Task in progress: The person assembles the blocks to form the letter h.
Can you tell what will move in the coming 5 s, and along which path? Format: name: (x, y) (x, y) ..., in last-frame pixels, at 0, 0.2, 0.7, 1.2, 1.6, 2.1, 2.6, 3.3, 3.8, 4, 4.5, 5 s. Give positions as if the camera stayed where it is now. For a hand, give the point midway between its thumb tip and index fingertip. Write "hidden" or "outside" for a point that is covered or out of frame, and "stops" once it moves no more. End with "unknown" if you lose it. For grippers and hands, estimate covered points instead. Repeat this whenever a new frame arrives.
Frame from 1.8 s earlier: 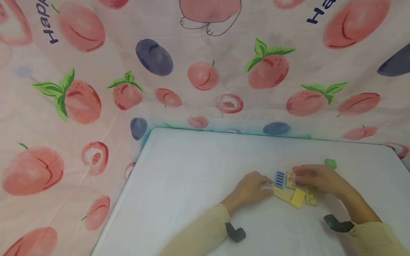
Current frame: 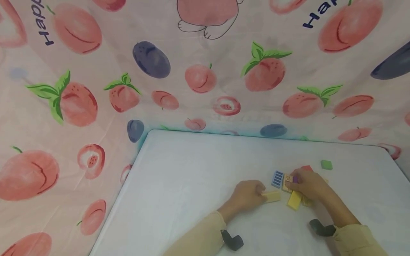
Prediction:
plain wooden block: (272, 196) (270, 194) (260, 189) (244, 183) (233, 180) (216, 179) (211, 182) stops
wooden block with red picture: (288, 183) (288, 185) (288, 186) (284, 182) (272, 170) (242, 163) (219, 162) (216, 162) stops
left hand: (266, 193) (265, 193) (257, 190) (242, 187) (233, 177) (218, 175) (213, 176) stops
right hand: (289, 182) (290, 183) (289, 183) (286, 177) (272, 165) (243, 160) (221, 159) (218, 159) stops

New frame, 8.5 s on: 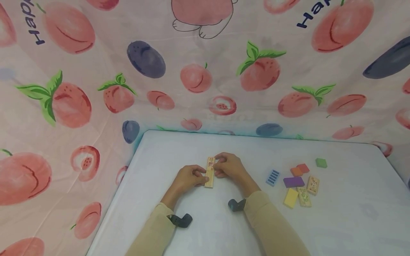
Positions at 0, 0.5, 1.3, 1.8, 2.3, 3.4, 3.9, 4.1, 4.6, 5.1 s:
right hand: (215, 162) (215, 162) (240, 149) (275, 159) (305, 172) (316, 181) stops

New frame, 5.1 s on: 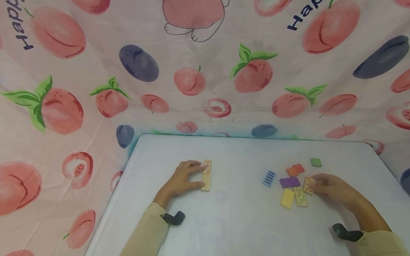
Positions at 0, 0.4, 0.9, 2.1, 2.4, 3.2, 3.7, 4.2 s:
wooden block with red dots: (309, 186) (309, 186) (309, 186) (307, 187) (307, 185) (281, 162) (248, 157) (229, 154)
right hand: (310, 181) (309, 182) (309, 183) (306, 185) (306, 182) (281, 158) (249, 154) (230, 152)

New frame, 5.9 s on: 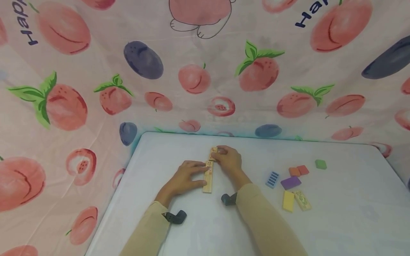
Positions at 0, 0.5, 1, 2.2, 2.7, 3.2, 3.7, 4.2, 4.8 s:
right hand: (216, 150) (216, 151) (216, 152) (214, 154) (215, 154) (215, 154) (215, 153) (225, 150) (268, 165)

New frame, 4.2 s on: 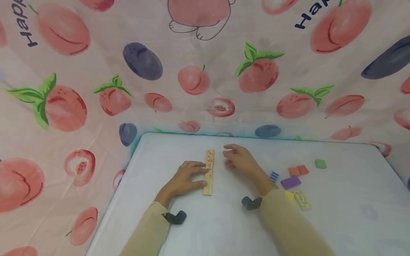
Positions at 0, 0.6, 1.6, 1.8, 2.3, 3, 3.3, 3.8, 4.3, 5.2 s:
wooden block with green picture: (302, 201) (302, 201) (302, 201) (302, 201) (302, 201) (302, 200) (303, 199) (300, 189) (277, 172) (231, 156)
right hand: (225, 150) (267, 166) (297, 187) (297, 190) (298, 194) (299, 194) (301, 192) (301, 181) (280, 167) (233, 151)

